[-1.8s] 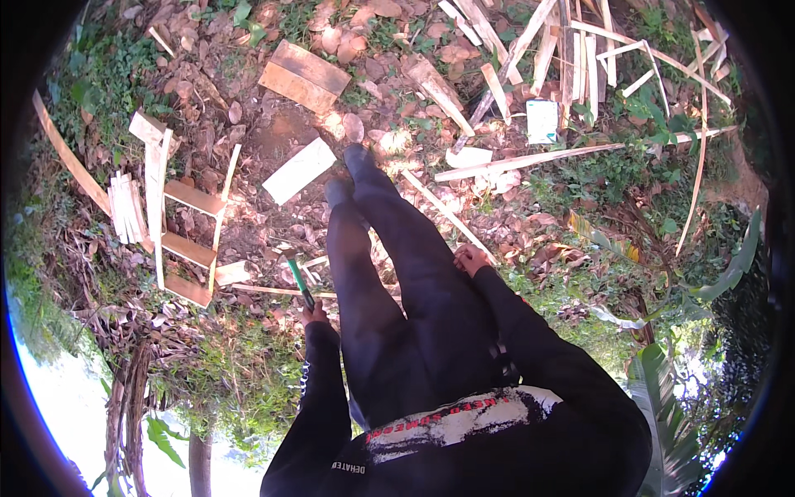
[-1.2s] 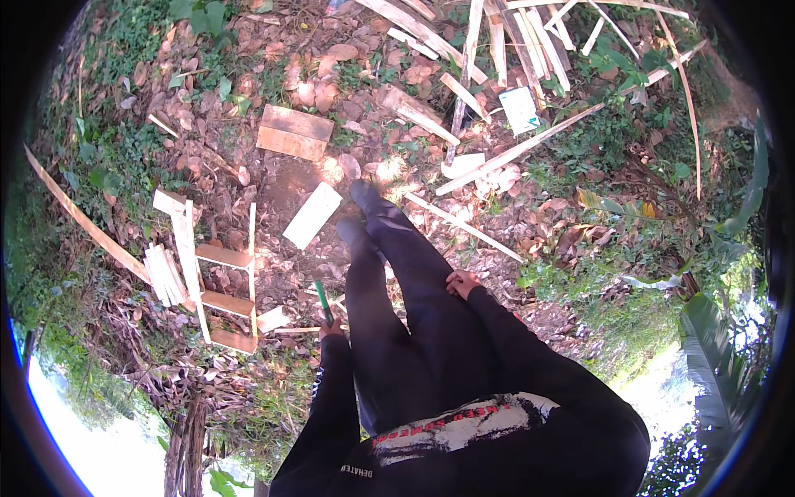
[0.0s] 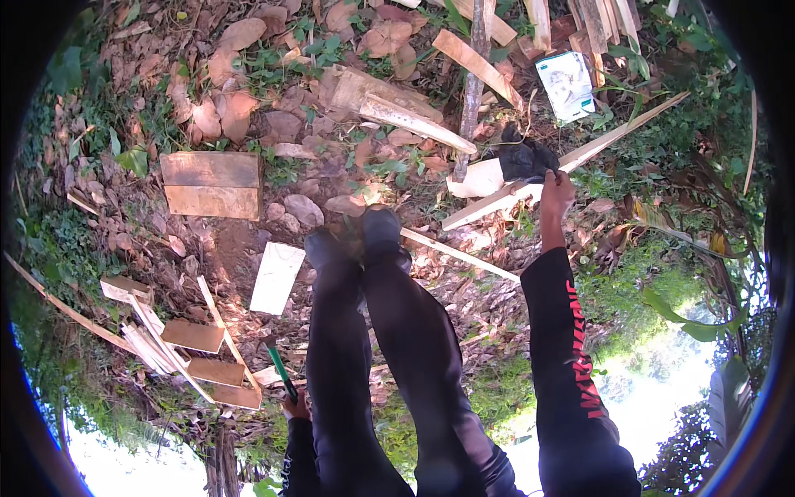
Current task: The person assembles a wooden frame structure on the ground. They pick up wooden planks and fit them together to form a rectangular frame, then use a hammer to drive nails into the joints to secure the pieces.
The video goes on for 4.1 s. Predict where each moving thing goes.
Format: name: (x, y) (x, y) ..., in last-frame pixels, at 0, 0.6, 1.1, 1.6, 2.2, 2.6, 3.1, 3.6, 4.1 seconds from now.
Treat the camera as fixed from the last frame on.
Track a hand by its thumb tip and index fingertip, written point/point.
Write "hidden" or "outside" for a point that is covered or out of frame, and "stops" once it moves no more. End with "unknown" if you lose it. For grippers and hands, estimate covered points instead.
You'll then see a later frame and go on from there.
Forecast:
green-handled hammer: (281, 369) (288, 370) (288, 367) (283, 362) (263, 333) (280, 353) (278, 345) (258, 294) (262, 284)
black plastic bag: (527, 158) (603, 129) (637, 138) (625, 101) (566, 92) (566, 92) (566, 92) (558, 93) (568, 69)
left hand: (301, 389)/(299, 395) (311, 396)/(310, 403) (310, 388)/(311, 395) (304, 383)/(305, 387) (298, 369)/(298, 374) (304, 376)/(303, 382) (303, 372)/(301, 381) (285, 326)/(284, 339) (289, 316)/(288, 328)
right hand: (550, 170)/(551, 175) (648, 148)/(647, 165) (698, 163)/(691, 174) (676, 166)/(679, 178) (477, 128)/(483, 126) (496, 167)/(492, 171) (467, 240)/(469, 223) (575, 111)/(588, 117) (586, 107)/(587, 92)

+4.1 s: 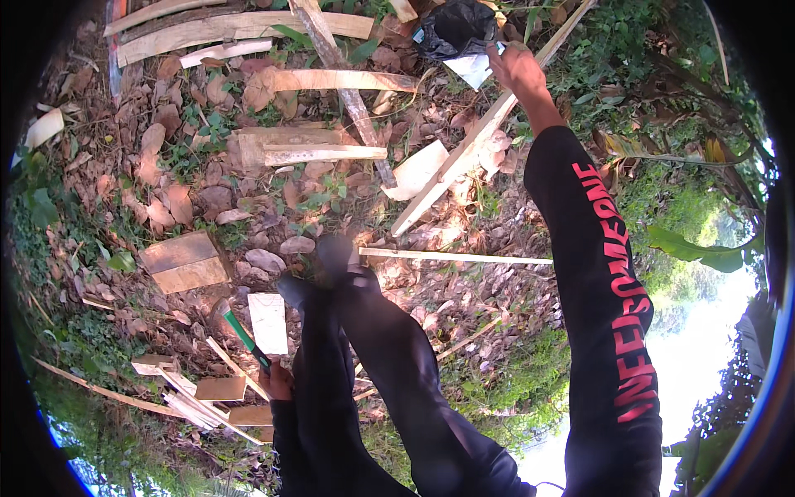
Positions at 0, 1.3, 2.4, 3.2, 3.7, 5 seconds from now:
green-handled hammer: (244, 335) (258, 351) (256, 362) (249, 369) (257, 366) (264, 364)
black plastic bag: (456, 29) (449, 149) (485, 108) (509, 162) stops
handful of metal nails: hidden hidden hidden hidden (487, 338) (476, 369)
left hand: (274, 358)/(275, 368) (292, 375)/(292, 382) (288, 380)/(289, 388) (281, 386)/(284, 392) (286, 386)/(288, 394) (288, 386)/(290, 396)
right hand: (493, 59)/(489, 43) (597, 197)/(625, 203) (696, 169)/(684, 196) (573, 270)/(563, 275) (481, 328)/(468, 332) (446, 368)/(454, 379)

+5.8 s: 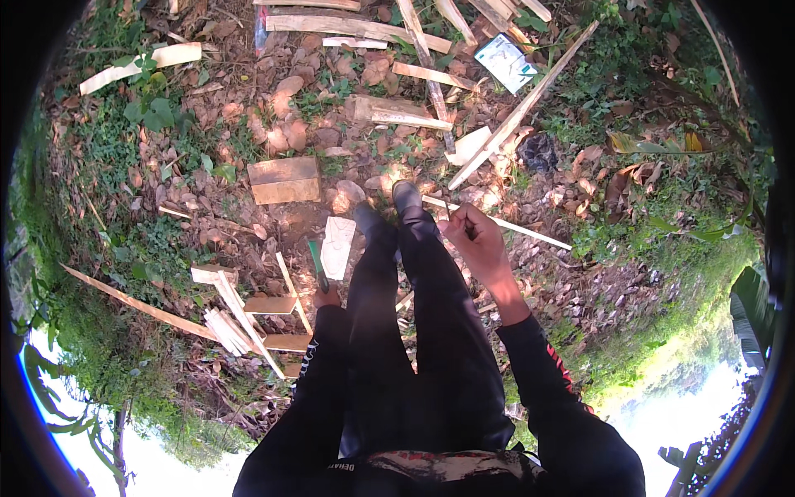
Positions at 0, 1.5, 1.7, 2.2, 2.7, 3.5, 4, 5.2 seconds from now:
green-handled hammer: (317, 263) (375, 195) (398, 173) (411, 158) stops
short pale wooden slat: (436, 76) (436, 76) (436, 76) (436, 76) (445, 52) stops
left hand: (334, 284)/(329, 293) (368, 216)/(358, 224) (383, 177)/(371, 180) (419, 117)/(417, 112) (455, 62)/(465, 57) (458, 79)/(464, 78) (466, 65)/(467, 61) (470, 76)/(468, 76)
right hand: (444, 225)/(458, 235) (476, 262)/(470, 261) (453, 244)/(446, 242) (491, 233)/(489, 227) (492, 239)/(487, 240) (490, 238)/(486, 236) (507, 229)/(507, 226) (464, 215)/(457, 220)

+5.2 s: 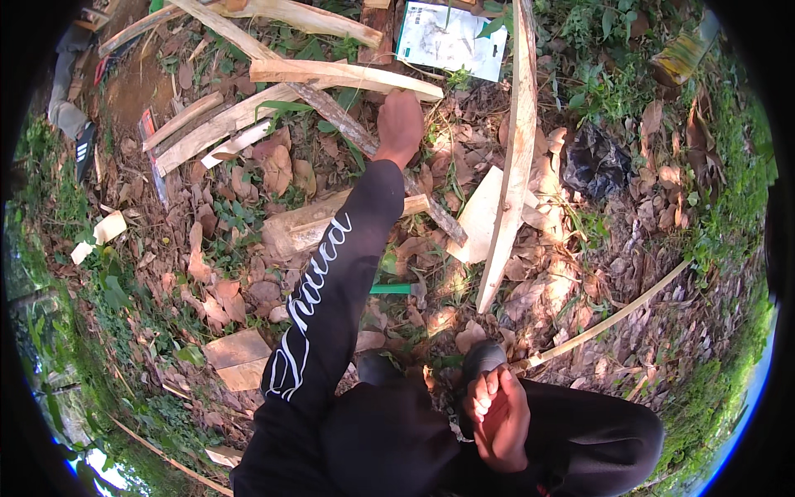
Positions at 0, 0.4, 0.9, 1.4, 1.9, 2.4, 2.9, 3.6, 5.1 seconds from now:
left hand: (414, 100)/(412, 103) (409, 106)/(405, 109) (409, 103)/(406, 108) (409, 106)/(408, 109) (413, 108)/(405, 108) (399, 114)/(394, 105) (388, 157)/(392, 151) (346, 235)/(351, 228) (417, 342)/(420, 329)
right hand: (510, 371)/(497, 389) (511, 373)/(499, 391) (508, 381)/(500, 398) (508, 378)/(499, 395) (506, 386)/(495, 402) (495, 389)/(487, 406) (482, 385)/(474, 402) (476, 334)/(445, 345) (455, 339)/(437, 336)

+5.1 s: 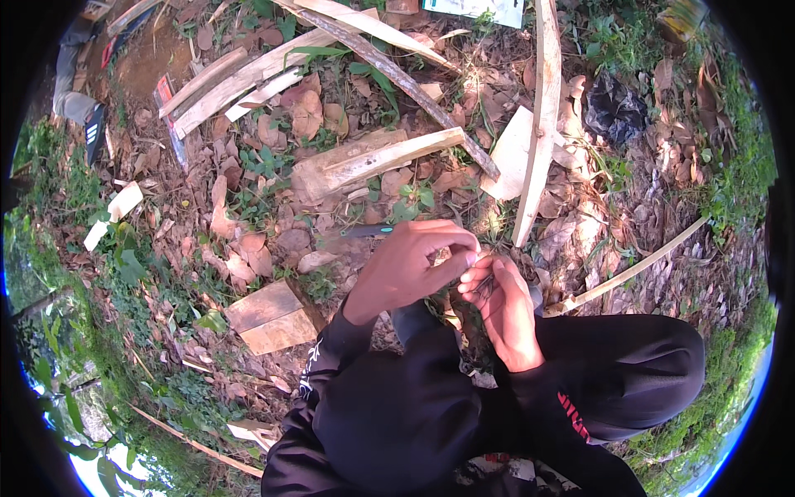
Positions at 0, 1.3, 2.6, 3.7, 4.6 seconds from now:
green-handled hammer: (378, 230) (416, 232) (332, 282) outside outside
left hand: (470, 256)/(471, 246) (410, 240)/(412, 222) (345, 285)/(351, 299) outside outside
right hand: (501, 263)/(483, 262) (498, 270)/(470, 264) (470, 265)/(469, 275) (618, 272)/(624, 266) (173, 409)/(175, 409)

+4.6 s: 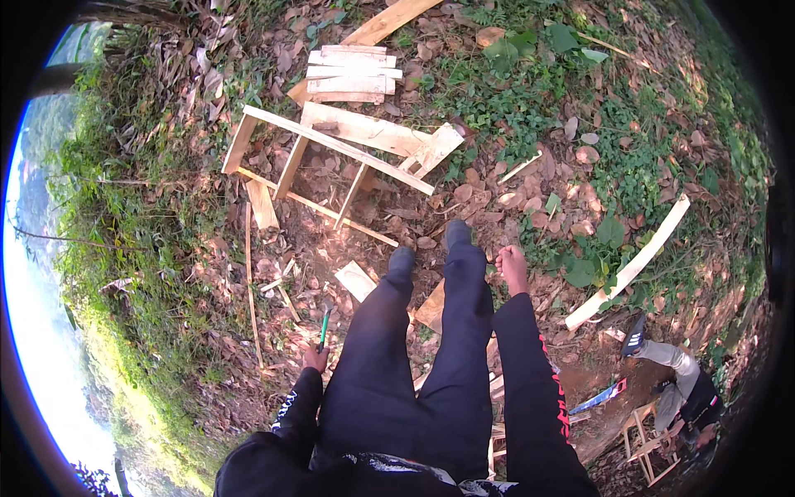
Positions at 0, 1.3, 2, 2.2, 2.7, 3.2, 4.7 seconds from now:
green-handled hammer: (323, 332) (342, 269) (335, 271) (338, 268) (331, 267) (329, 286) (337, 285)
left hand: (326, 347)/(322, 351) (351, 277)/(349, 278) (348, 278)/(347, 277) (351, 277)/(349, 276) (345, 276)/(342, 277) (343, 287)/(341, 290) (371, 255)/(357, 247)
right hand: (502, 252)/(499, 254) (421, 161)/(418, 160) (413, 163)/(407, 159) (412, 162)/(407, 159) (418, 159)/(413, 155) (435, 172)/(433, 172) (434, 174)/(430, 175)

